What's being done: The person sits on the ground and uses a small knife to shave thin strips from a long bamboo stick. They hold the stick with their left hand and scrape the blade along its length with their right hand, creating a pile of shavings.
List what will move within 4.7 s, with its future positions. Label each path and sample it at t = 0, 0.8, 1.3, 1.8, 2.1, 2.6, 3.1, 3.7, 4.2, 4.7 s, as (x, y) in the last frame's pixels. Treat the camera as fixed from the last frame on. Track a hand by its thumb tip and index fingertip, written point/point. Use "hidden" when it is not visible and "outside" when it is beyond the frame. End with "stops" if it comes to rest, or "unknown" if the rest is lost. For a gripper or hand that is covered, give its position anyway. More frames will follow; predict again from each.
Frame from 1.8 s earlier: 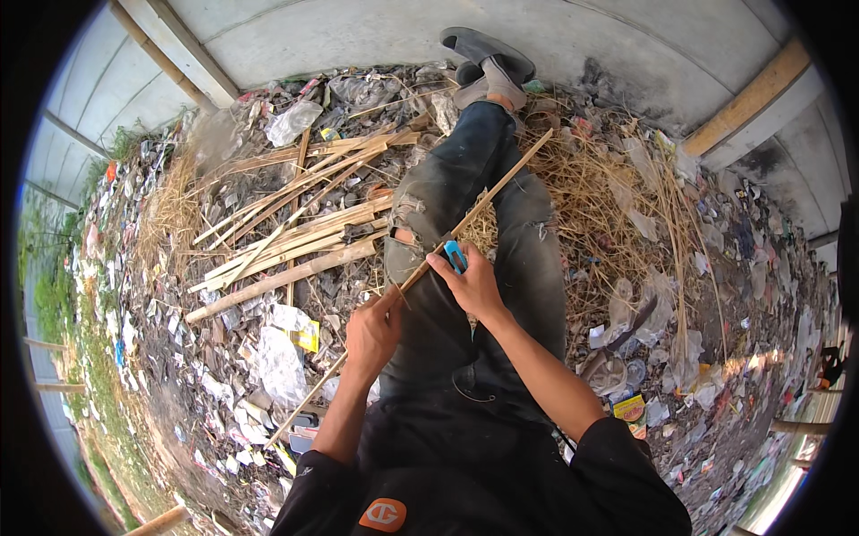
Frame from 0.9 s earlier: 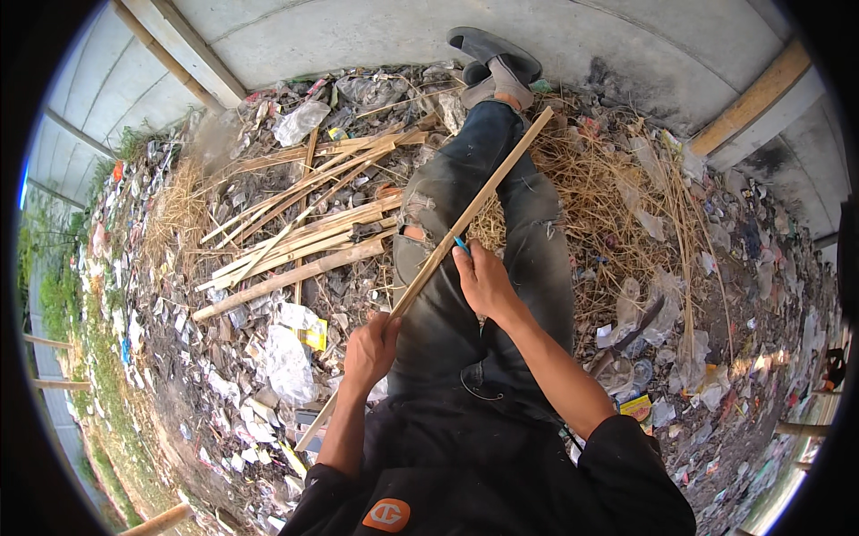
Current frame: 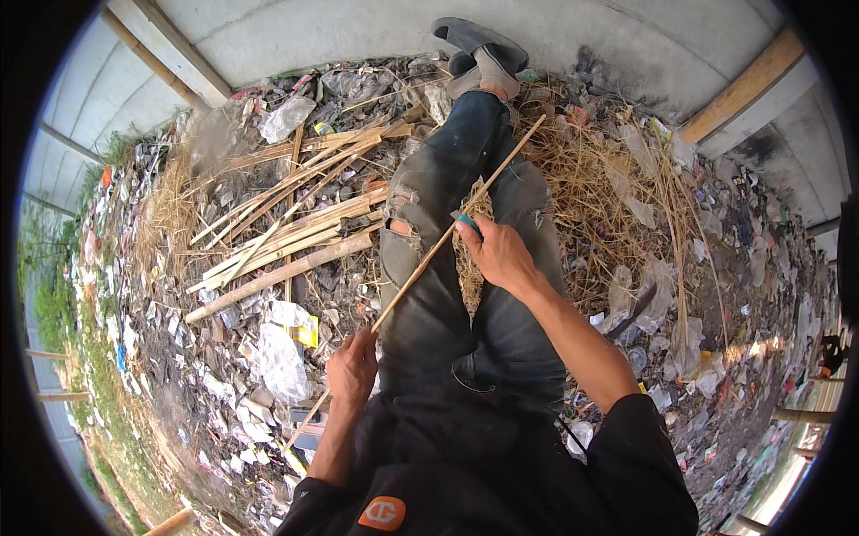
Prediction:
long bamboo strip: (416, 275) (426, 259) (445, 227) (434, 235) (468, 238) (453, 245) (424, 262) (433, 251) (433, 268) (437, 233)
blue utility knife: (468, 224) (461, 231) (519, 194) (629, 174) (548, 185) (493, 211) (465, 230) (488, 199) (599, 132) (478, 210)
left hand: (374, 336)/(371, 329) (379, 323)/(379, 308) (379, 311)/(378, 296) (366, 319)/(365, 305) (392, 318)/(391, 306) (425, 294)/(425, 278) (409, 303)/(403, 280) (403, 312)/(397, 290) (376, 339)/(376, 319) (409, 290)/(411, 291)
right hand: (461, 225)/(477, 236) (452, 237)/(470, 236) (501, 185)/(503, 200) (630, 130)/(624, 131) (517, 165)/(515, 176) (462, 200)/(465, 219) (453, 235)/(474, 243) (478, 205)/(499, 218) (595, 120)/(583, 143) (460, 212)/(473, 217)

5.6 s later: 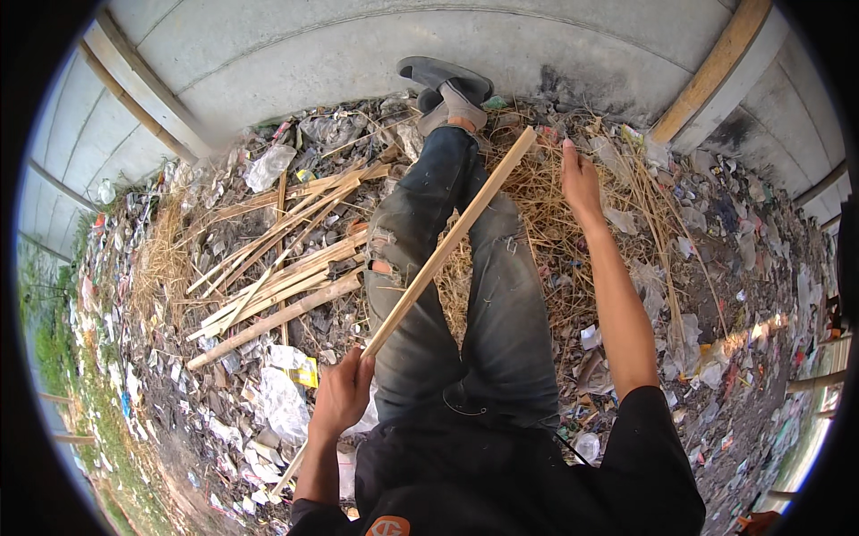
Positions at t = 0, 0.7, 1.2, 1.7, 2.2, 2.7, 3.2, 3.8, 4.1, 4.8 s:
long bamboo strip: (411, 295) (417, 261) (415, 267) (414, 306) (389, 277) (408, 291) (399, 291) (379, 266) (416, 260) (403, 256)
blue utility knife: (572, 151) (450, 263) (418, 306) (549, 157) (526, 185) (466, 218) (505, 169) (545, 149) (413, 288) (406, 276)
left hand: (371, 357)/(365, 366) (405, 309)/(392, 284) (401, 318)/(393, 295) (385, 355)/(380, 332) (377, 322)/(379, 314) (390, 329)/(386, 319) (375, 333)/(373, 318) (365, 323)/(370, 335) (397, 308)/(390, 319) (387, 296)/(379, 301)
right hand: (561, 142)/(554, 168) (433, 273)/(453, 270) (414, 313)/(437, 302) (551, 150)/(545, 164) (517, 191)/(524, 212) (457, 225)/(471, 237) (494, 172)/(503, 194) (536, 152)/(538, 169) (405, 299)/(435, 299) (400, 283)/(418, 277)

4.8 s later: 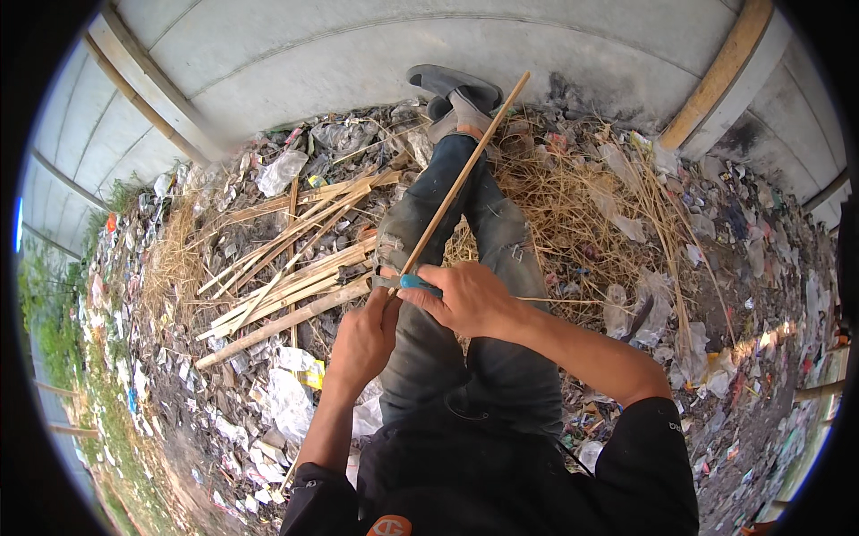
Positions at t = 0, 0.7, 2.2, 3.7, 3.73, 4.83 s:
long bamboo strip: (411, 263) (393, 270) (424, 255) (425, 253) (427, 254) (437, 261)
blue utility knife: (413, 283) (499, 308) (440, 274) (446, 262) (456, 244) (463, 267)
left hand: (395, 302)/(387, 306) (373, 310)/(384, 307) (413, 282)/(407, 258) (416, 292)/(405, 270) (418, 297)/(408, 275) (418, 305)/(408, 282)
right hand: (407, 289)/(426, 283) (504, 310)/(507, 299) (431, 283)/(453, 274) (443, 264)/(465, 259) (460, 241)/(480, 242) (464, 268)/(483, 265)

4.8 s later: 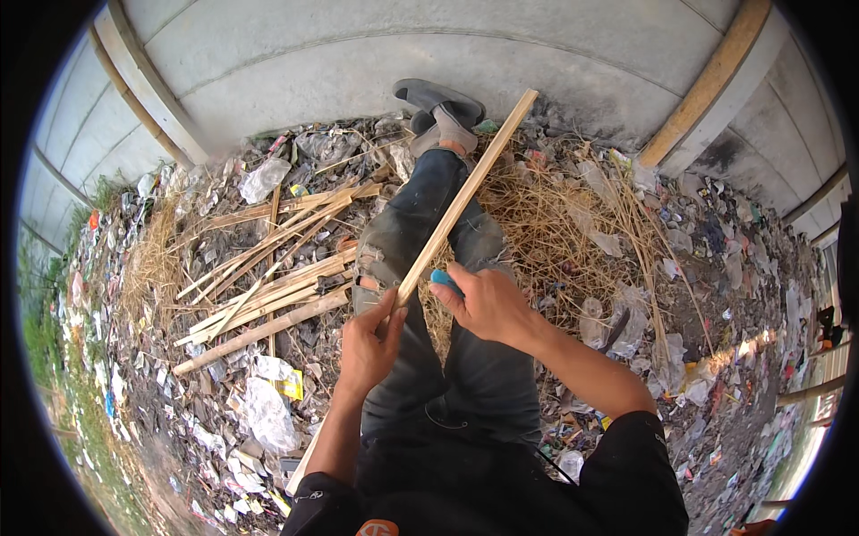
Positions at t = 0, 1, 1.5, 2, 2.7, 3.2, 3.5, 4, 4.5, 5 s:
long bamboo strip: (417, 272) (408, 300) (428, 284) (403, 292) (400, 306) (393, 295) (412, 294) (416, 281) (408, 322) (427, 293)
blue utility knife: (443, 279) (598, 165) (522, 215) (445, 260) (491, 198) (574, 198) (447, 270) (438, 285) (610, 168) (491, 246)
left hand: (398, 314)/(388, 292) (356, 378)/(351, 353) (393, 341)/(386, 316) (396, 329)/(388, 308) (393, 335)/(385, 316) (375, 345)/(364, 324) (397, 333)/(388, 309) (388, 343)/(380, 320) (361, 395)/(354, 377) (382, 370)/(374, 344)
right hand: (444, 279)/(462, 277) (594, 161)/(580, 184) (494, 202)/(481, 219) (448, 262)/(464, 264) (477, 206)/(488, 223) (567, 166)/(554, 187) (426, 264)/(431, 271) (431, 288)/(450, 291) (607, 160)/(597, 188) (467, 243)/(461, 257)

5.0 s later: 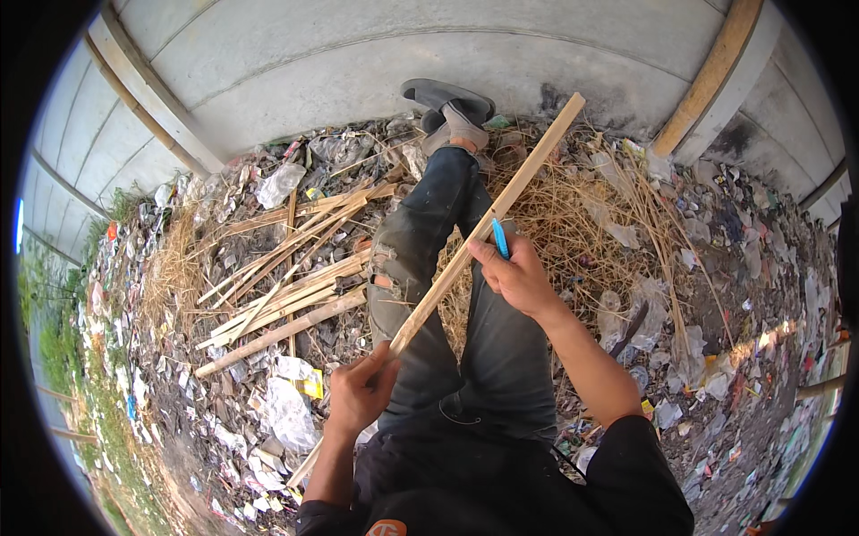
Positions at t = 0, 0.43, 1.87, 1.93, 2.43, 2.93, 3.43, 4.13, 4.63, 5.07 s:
long bamboo strip: (439, 289) (427, 280) (418, 291) (416, 297) (409, 304) (409, 319) (395, 354) (373, 353) (384, 349) (390, 337)
blue utility knife: (501, 241) (444, 290) (424, 324) (423, 324) (443, 273) (442, 283) (595, 182) (496, 231) (424, 303) (430, 298)
left hand: (396, 366)/(388, 341) (412, 342)/(406, 306) (403, 333)/(397, 327) (403, 332)/(398, 324) (401, 333)/(394, 328) (399, 348)/(394, 336) (385, 373)/(382, 361) (361, 374)/(357, 366) (373, 371)/(369, 365) (386, 349)/(381, 344)
right hand: (476, 239)/(472, 253) (431, 301)/(448, 304) (417, 328)/(442, 322) (414, 332)/(440, 324) (429, 287)/(446, 290) (441, 276)/(459, 287) (589, 178)/(579, 203) (493, 233)/(504, 250) (425, 296)/(441, 308) (427, 293)/(439, 305)

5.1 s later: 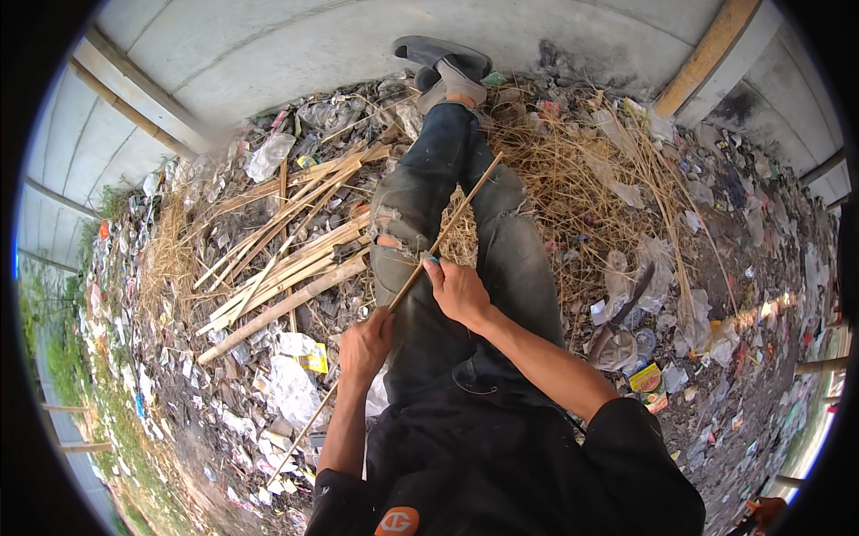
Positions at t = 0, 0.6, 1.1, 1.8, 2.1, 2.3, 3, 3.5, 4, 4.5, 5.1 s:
long bamboo strip: (393, 306) (394, 291) (386, 309) (400, 291) (401, 290) (402, 290) (403, 289) (406, 295) (406, 299) (438, 270) (435, 265)
blue utility knife: (434, 261) (409, 283) (436, 267) (421, 273) (422, 275) (422, 273) (430, 294) (434, 262) (452, 279) (521, 228) (485, 217)
left hand: (390, 318)/(385, 314) (391, 309)/(384, 303) (358, 368)/(354, 363) (381, 328)/(382, 323) (384, 327)/(385, 325) (383, 327)/(384, 325) (386, 326)/(385, 320) (393, 327)/(387, 312) (401, 317)/(392, 306) (419, 314)/(408, 295) (371, 371)/(363, 356)
right hand: (430, 256)/(443, 269) (406, 284)/(422, 297) (432, 264)/(444, 276) (422, 261)/(434, 276) (416, 270)/(428, 289) (416, 270)/(433, 296) (419, 274)/(433, 300) (419, 269)/(435, 273) (431, 289)/(453, 292) (501, 214)/(501, 221) (471, 199)/(468, 220)

